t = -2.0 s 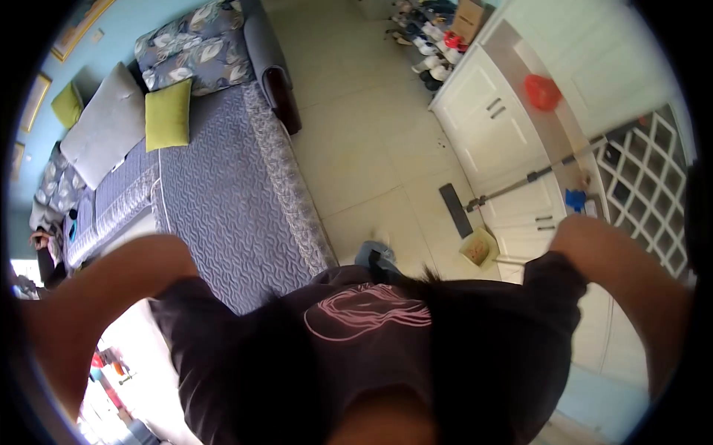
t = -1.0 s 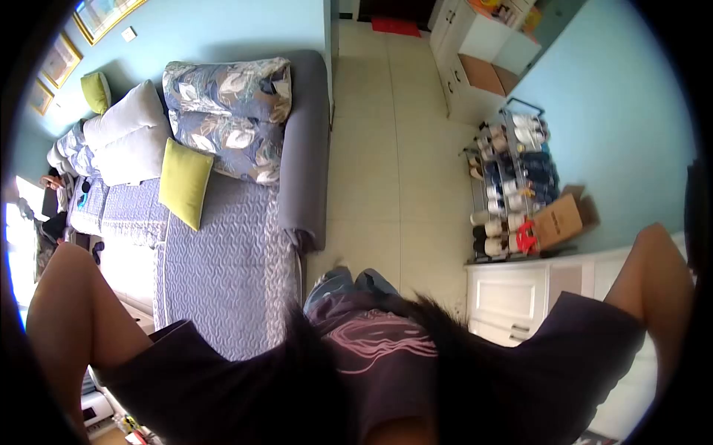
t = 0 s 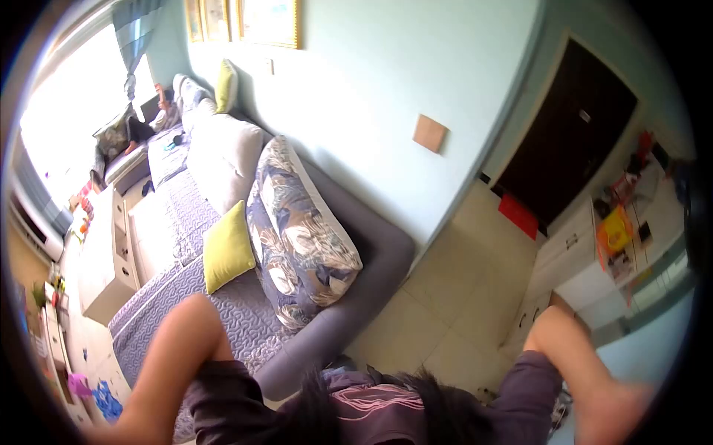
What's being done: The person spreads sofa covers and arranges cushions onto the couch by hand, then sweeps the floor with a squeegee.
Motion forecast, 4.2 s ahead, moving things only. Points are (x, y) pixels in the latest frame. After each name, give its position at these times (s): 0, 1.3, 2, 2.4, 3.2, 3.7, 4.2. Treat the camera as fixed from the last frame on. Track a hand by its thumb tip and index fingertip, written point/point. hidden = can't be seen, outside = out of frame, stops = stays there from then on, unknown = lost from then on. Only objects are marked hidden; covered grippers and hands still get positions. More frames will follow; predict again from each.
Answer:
large gray floral cushion: (299, 239) (297, 217) (299, 207) (299, 217) (299, 217) hidden hidden

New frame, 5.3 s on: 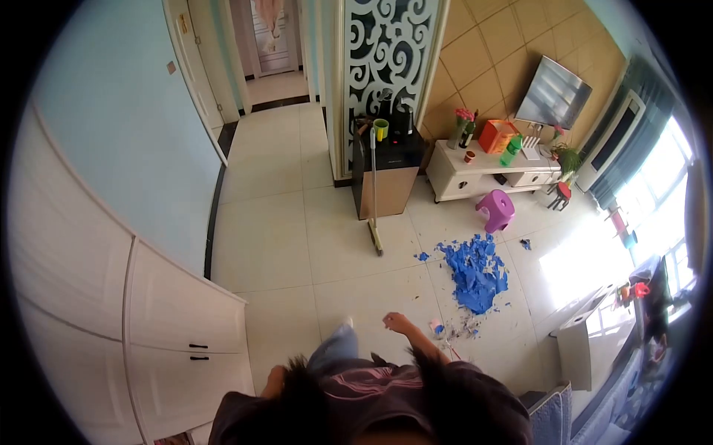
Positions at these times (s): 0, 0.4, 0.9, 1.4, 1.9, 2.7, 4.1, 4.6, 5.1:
long-handled cream squeegee broom: (374, 200) (374, 200) (373, 202) (363, 202) (286, 179) (255, 131) (277, 149) (273, 144) (303, 198)
left hand: (294, 371)/(290, 373) (335, 207)/(334, 208) (374, 128)/(369, 122) (342, 128)/(342, 129) (257, 118)/(257, 118) (245, 90)/(249, 92) (225, 105)/(227, 106) (233, 109)/(234, 111) (248, 114)/(248, 116)
right hand: (386, 320)/(385, 322) (394, 244)/(390, 246) (379, 142)/(371, 145) (344, 156)/(342, 156) (267, 127)/(267, 129) (244, 86)/(243, 87) (247, 109)/(250, 112) (260, 109)/(262, 109) (273, 144)/(278, 146)

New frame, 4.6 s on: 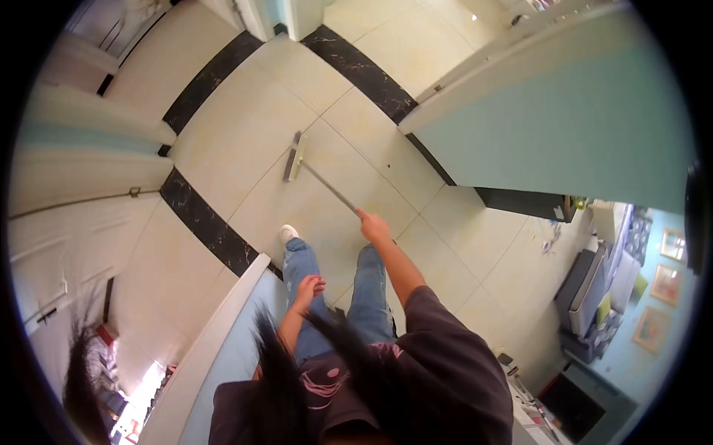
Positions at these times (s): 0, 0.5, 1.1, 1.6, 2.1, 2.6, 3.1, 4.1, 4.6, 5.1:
long-handled cream squeegee broom: (329, 187) (495, 254) (426, 292) (363, 303) (424, 322) (325, 296) (414, 329) (531, 304) (464, 379) (528, 325)
left hand: (315, 278)/(320, 277) (414, 284)/(414, 284) (445, 231)/(442, 232) (435, 262)/(430, 263) (430, 254)/(425, 252) (443, 275)/(438, 274) (448, 271)/(445, 269) (518, 262)/(515, 261) (507, 328)/(503, 327) (512, 324)/(509, 324)
right hand: (368, 221)/(363, 211) (492, 285)/(493, 278) (393, 334)/(393, 335) (362, 292)/(359, 286) (394, 322)/(392, 321) (335, 272)/(332, 267) (400, 311)/(399, 305) (522, 303)/(520, 301) (463, 373)/(462, 372) (520, 330)/(519, 329)

